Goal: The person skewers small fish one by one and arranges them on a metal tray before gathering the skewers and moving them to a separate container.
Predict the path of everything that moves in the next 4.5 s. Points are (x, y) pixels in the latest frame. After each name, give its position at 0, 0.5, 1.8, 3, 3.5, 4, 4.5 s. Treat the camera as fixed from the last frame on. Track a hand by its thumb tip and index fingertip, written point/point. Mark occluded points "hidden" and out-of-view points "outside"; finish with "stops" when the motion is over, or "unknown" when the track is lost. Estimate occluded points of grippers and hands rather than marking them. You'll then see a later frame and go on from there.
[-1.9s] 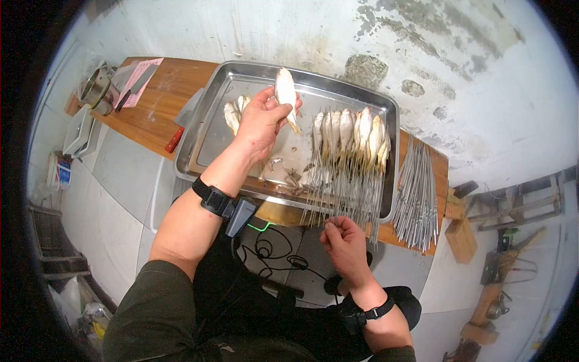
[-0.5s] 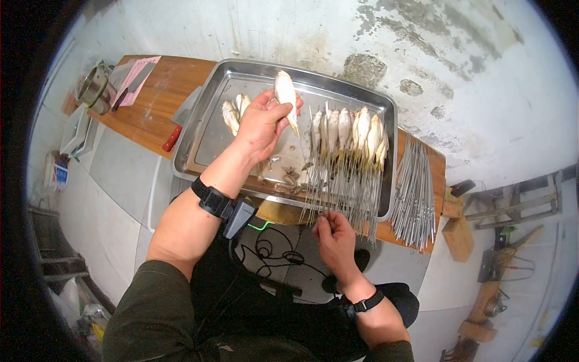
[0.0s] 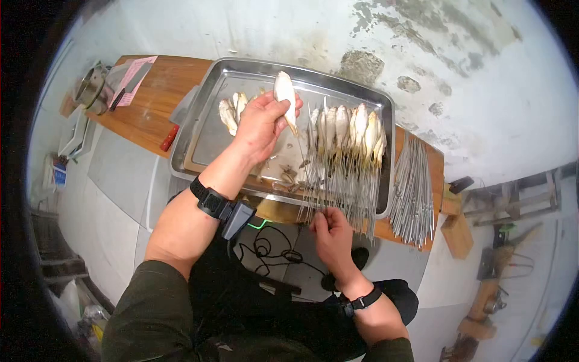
small pale fish: (285, 96) (287, 97) (280, 99) (283, 111) (289, 117) (298, 125) (301, 116)
small bunch of metal skewers: (317, 163) (317, 161) (315, 153) (314, 154) (318, 155) (323, 153) (319, 145)
left hand: (287, 101)/(292, 94) (290, 105)/(295, 97) (278, 96)/(286, 93) (272, 89)/(286, 91) (281, 95)/(291, 98) (290, 103)/(300, 107) (301, 123)/(306, 127)
right hand: (318, 215)/(316, 215) (318, 212)/(317, 212) (313, 205)/(312, 203) (316, 205)/(314, 202) (316, 205)/(315, 203) (316, 200)/(315, 198) (324, 193)/(324, 191)

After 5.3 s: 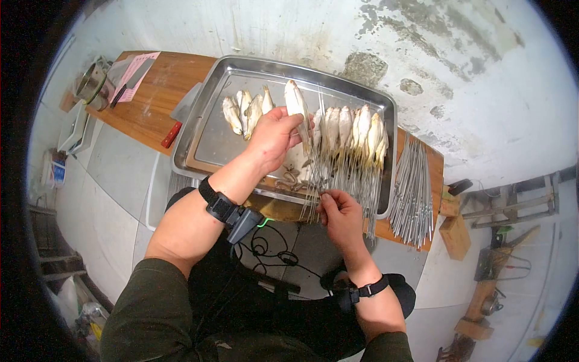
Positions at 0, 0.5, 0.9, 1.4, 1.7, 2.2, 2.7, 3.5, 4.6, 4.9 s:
small pale fish: (296, 105) (286, 91) (279, 85) (280, 83) (281, 83) (285, 85) (287, 90) (289, 91) (284, 95) (281, 94)
small bunch of metal skewers: (319, 152) (327, 156) (326, 161) (328, 166) (328, 166) (326, 168) (320, 164) (320, 158) (318, 153) (317, 152)
left hand: (300, 115)/(305, 113) (287, 102)/(292, 96) (282, 97)/(287, 89) (288, 99)/(290, 89) (290, 101)/(290, 89) (294, 104)/(293, 92) (294, 104)/(297, 98) (295, 105)/(298, 101) (282, 90)/(291, 90) (279, 87)/(287, 89)
right hand: (325, 196)/(322, 197) (324, 200)/(324, 196) (327, 209)/(326, 206) (329, 214)/(327, 212) (328, 215)/(326, 213) (326, 215)/(325, 214) (324, 211)/(322, 209) (319, 205)/(320, 202) (316, 201)/(315, 198) (318, 200)/(315, 199)

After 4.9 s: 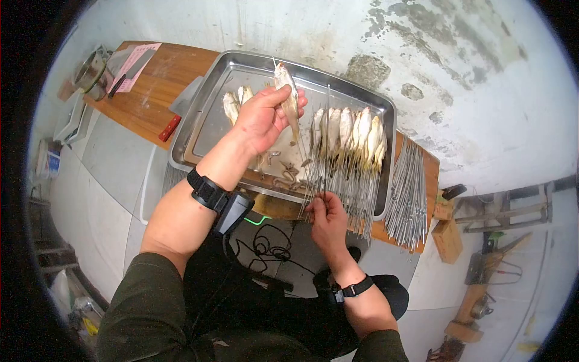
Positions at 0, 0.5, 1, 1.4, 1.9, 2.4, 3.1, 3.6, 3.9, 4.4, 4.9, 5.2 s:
small pale fish: (287, 92) (291, 93) (289, 95) (287, 97) (294, 104) (290, 104) (298, 113) (297, 116) (298, 121) (375, 137) (387, 145) (387, 145)
small bunch of metal skewers: (318, 152) (322, 148) (322, 146) (320, 149) (320, 145) (321, 146) (314, 141) (327, 142) (307, 149) (373, 159) (398, 160) (397, 164)
left hand: (285, 86)/(293, 88) (288, 83)/(298, 87) (283, 75)/(293, 78) (280, 74)/(291, 79) (289, 82)/(299, 87) (285, 82)/(295, 86) (297, 91)/(305, 95) (296, 94)/(304, 100) (297, 99)/(306, 104) (297, 100)/(299, 105) (283, 95)/(285, 99) (277, 91)/(280, 95)
right hand: (317, 200)/(314, 198) (316, 192)/(315, 189) (315, 194)/(313, 191) (314, 196)/(315, 193) (312, 192)/(313, 187) (311, 193)/(311, 191) (316, 186)/(318, 183) (321, 185)/(319, 183) (307, 192)/(307, 190) (354, 185)/(351, 184) (389, 179)/(381, 185) (388, 183)/(383, 188)

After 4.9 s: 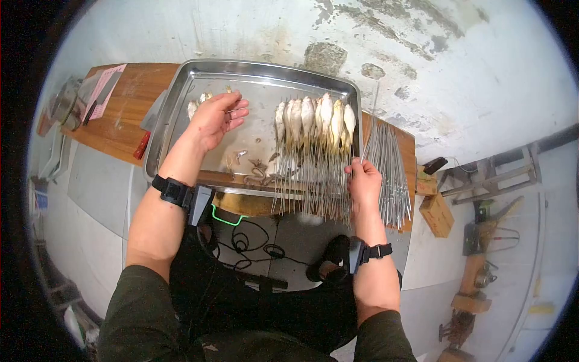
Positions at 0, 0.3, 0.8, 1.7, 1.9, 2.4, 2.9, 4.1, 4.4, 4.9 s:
small yellowish fish: hidden hidden (218, 115) (223, 112) (234, 106) (241, 103) (231, 87) (232, 87) stops
small bunch of metal skewers: (364, 139) (364, 144) (357, 133) (324, 140) (313, 143) (283, 160) (278, 157) (276, 156) stops
left hand: (237, 94)/(240, 98) (231, 92)/(236, 95) (202, 102)/(202, 106) (224, 108)/(217, 103) (232, 102)/(229, 104) (239, 102)/(242, 98) (234, 93)/(233, 83) (236, 93)/(236, 81) stops
right hand: (357, 159)/(350, 167) (358, 164)/(354, 170) (362, 175)/(358, 172) (339, 184)/(337, 179) (324, 189)/(321, 187) (293, 204)/(296, 202) (291, 201)/(288, 196) stops

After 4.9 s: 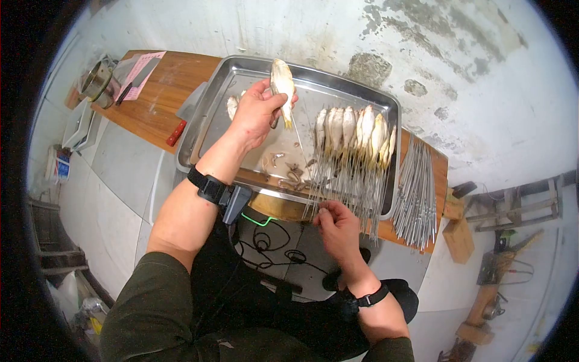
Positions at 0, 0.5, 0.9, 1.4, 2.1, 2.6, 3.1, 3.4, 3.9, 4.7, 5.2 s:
small yellowish fish: (283, 87) (289, 94) (289, 99) (281, 90) (285, 91) (289, 93) (288, 98) (286, 97) (287, 100) (281, 93) (279, 92)
small bunch of metal skewers: (312, 163) (312, 164) (314, 158) (310, 150) (312, 142) stops
left hand: (286, 97)/(285, 85) (292, 99)/(292, 88) (291, 101)/(294, 92) (283, 89)/(287, 85) (283, 89)/(290, 84) (286, 88)/(294, 85) (287, 89)/(295, 84) (283, 85)/(292, 80) (280, 81)/(292, 81) stops
right hand: (322, 210)/(319, 207) (317, 208)/(315, 204) (315, 204)/(313, 199) (313, 198)/(311, 193) (312, 188)/(310, 185) (315, 186)/(313, 183) (316, 186)/(314, 181) (317, 188)/(314, 183) (321, 186)/(318, 183) (327, 190)/(325, 185) (328, 188)/(325, 183)

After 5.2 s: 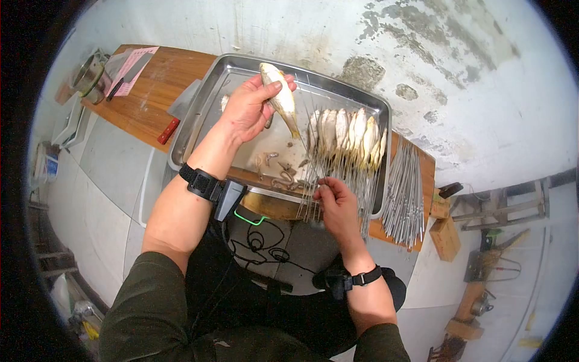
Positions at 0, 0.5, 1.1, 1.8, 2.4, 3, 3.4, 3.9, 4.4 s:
small yellowish fish: (280, 93) (282, 95) (278, 91) (277, 91) (289, 99) (285, 105) (284, 105) (286, 107) (288, 109)
left hand: (279, 82)/(285, 75) (282, 84)/(289, 79) (281, 87)/(285, 74) (278, 85)/(281, 72) (292, 95)/(297, 83) (275, 75)/(286, 79) (273, 73)/(285, 78) (275, 75)/(288, 79) (280, 77)/(291, 83)

